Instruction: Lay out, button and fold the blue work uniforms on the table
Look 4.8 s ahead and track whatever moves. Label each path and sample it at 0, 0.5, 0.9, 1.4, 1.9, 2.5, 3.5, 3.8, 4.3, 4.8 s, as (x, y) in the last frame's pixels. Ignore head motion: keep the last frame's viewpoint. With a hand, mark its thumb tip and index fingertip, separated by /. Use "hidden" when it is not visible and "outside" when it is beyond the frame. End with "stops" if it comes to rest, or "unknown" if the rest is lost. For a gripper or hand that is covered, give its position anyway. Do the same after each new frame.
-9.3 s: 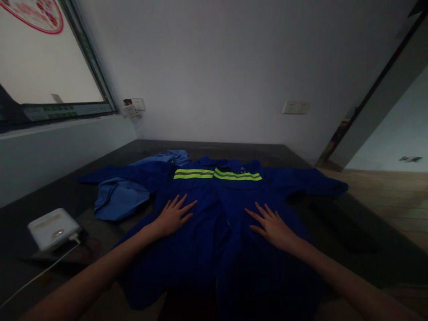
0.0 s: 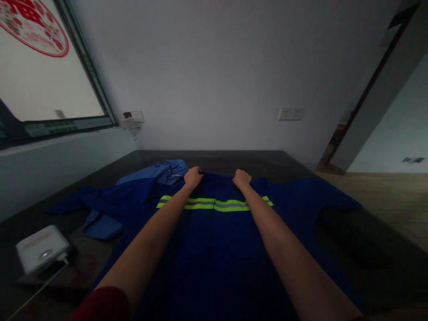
dark blue work jacket with reflective stripes: (214, 250) (217, 246) (215, 247) (217, 250) (217, 232) (217, 224) stops
left hand: (202, 175)/(200, 172) (201, 170)/(198, 173) (200, 175)/(197, 172) (212, 206)/(214, 196) (214, 194)/(215, 186) (213, 198)/(215, 189) (210, 190)/(214, 186) (212, 191)/(214, 188) stops
right hand: (236, 177)/(237, 175) (237, 170)/(239, 170) (232, 172)/(234, 171) (223, 208)/(221, 198) (223, 196)/(223, 189) (221, 198)/(222, 190) (222, 195)/(221, 189) (224, 191)/(222, 189) (221, 190)/(219, 188) (221, 191)/(218, 189)

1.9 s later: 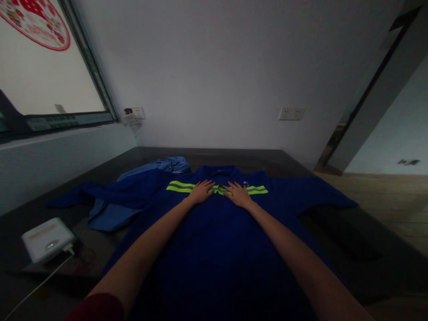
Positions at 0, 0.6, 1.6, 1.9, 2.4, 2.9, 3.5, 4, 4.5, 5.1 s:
dark blue work jacket with reflective stripes: (217, 227) (217, 220) stops
right hand: (223, 193)/(223, 186) (221, 195)/(222, 188) (222, 192)/(222, 186) (224, 189)/(222, 186) (221, 187)/(219, 186) stops

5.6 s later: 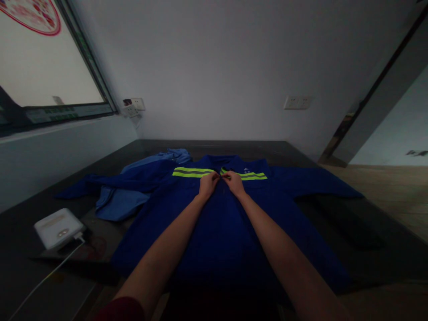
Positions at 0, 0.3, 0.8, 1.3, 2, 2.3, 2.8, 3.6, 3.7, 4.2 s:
left hand: (219, 179)/(220, 178) (219, 179)/(220, 178) (219, 177)/(220, 178) (219, 179)/(220, 176) (218, 181)/(219, 177) (218, 180)/(218, 177) (218, 178)/(219, 177) (218, 175)/(217, 173) (218, 175)/(218, 173) (208, 196)/(210, 187)
right hand: (223, 178)/(221, 177) (224, 178)/(222, 178) (224, 177)/(222, 179) (224, 177)/(223, 178) (222, 176)/(222, 178) (221, 177)/(222, 178) (224, 178)/(221, 176) (267, 174)/(272, 170) (268, 173)/(274, 170) (255, 193)/(256, 183)

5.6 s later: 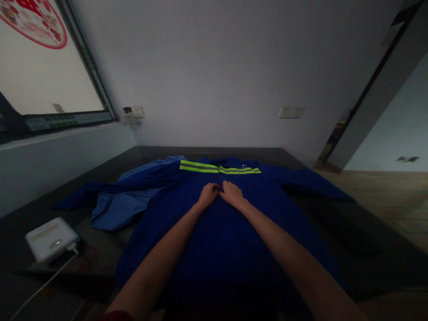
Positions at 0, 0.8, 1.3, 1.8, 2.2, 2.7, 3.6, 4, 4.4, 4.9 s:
right hand: (220, 192)/(223, 187) (227, 193)/(227, 185) (229, 187)/(226, 183) (226, 188)/(224, 184) (227, 191)/(225, 185) (227, 186)/(224, 183) stops

